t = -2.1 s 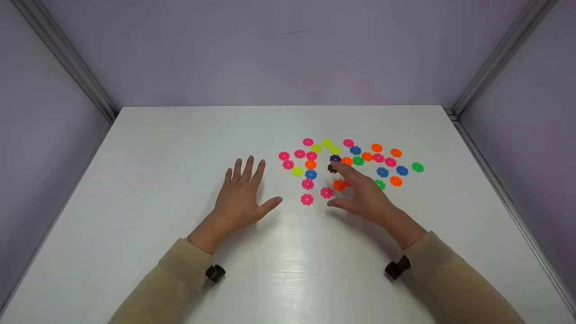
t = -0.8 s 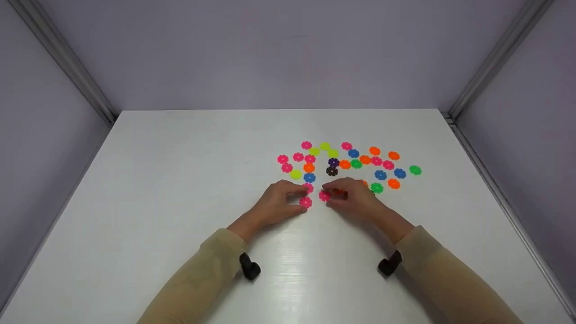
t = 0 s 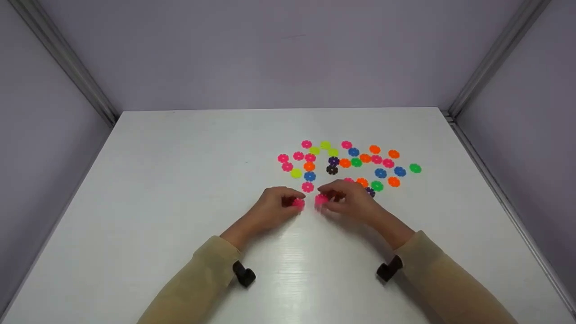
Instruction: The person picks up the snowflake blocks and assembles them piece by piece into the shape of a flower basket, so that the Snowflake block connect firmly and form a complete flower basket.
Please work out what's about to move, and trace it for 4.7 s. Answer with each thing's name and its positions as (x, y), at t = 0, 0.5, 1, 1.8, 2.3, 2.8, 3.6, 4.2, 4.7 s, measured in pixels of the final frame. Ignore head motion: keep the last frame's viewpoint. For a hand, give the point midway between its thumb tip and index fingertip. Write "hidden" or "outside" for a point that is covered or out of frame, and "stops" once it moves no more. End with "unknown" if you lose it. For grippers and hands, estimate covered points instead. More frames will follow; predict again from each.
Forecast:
pink snowflake block: (299, 204) (288, 209) (287, 213) (289, 217) (287, 210) (281, 204) (279, 200) (287, 206) (288, 206)
pink snowflake block: (321, 200) (306, 206) (299, 210) (298, 212) (295, 204) (286, 196) (282, 190) (292, 196) (293, 196)
pink snowflake block: (308, 187) (308, 187) (308, 187) (308, 187) (308, 187) (305, 191) (310, 202) (299, 202) (299, 202)
left hand: (304, 203) (292, 205) (290, 210) (292, 213) (289, 207) (282, 198) (282, 197) (290, 203) (291, 203)
right hand: (320, 199) (306, 208) (302, 209) (302, 209) (305, 200) (305, 188) (306, 201) (301, 200) (302, 200)

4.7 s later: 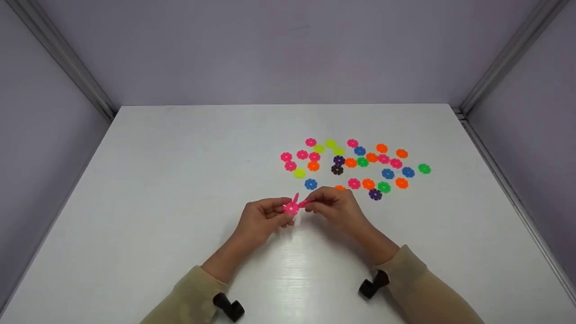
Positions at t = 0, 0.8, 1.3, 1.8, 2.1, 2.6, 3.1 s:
pink snowflake block: (291, 209) (288, 207) (280, 198) (281, 200) (283, 201) (285, 207) (290, 211)
pink snowflake block: (296, 198) (292, 196) (283, 188) (282, 189) (283, 190) (285, 194) (287, 200)
pink snowflake block: (302, 204) (299, 202) (290, 193) (290, 193) (291, 194) (293, 197) (296, 200)
blue snowflake block: (311, 184) (311, 184) (310, 185) (304, 201) (297, 202) (297, 205) (301, 205)
left hand: (294, 205) (291, 204) (284, 196) (285, 197) (285, 200) (290, 205) (292, 201)
right hand: (305, 202) (305, 197) (308, 183) (302, 201) stops

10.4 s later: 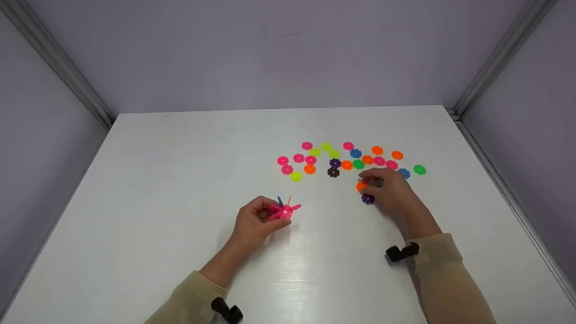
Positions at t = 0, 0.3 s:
orange snowflake block: (362, 187) (339, 191)
right hand: (360, 183) (336, 190)

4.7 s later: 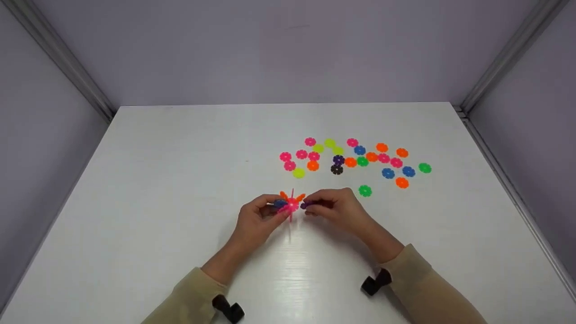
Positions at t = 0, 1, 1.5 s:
right hand: (305, 205) (304, 204) (318, 195)

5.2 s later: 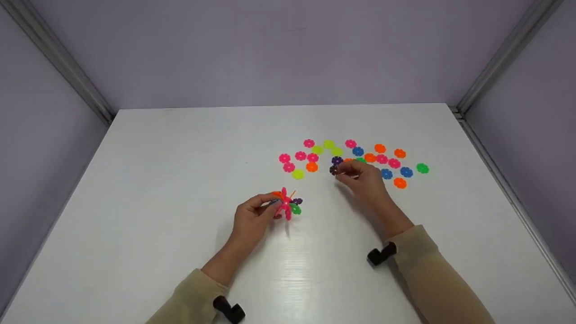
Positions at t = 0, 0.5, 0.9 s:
dark brown snowflake block: (335, 170) (333, 169) (329, 183)
right hand: (336, 172) (332, 168) (326, 183)

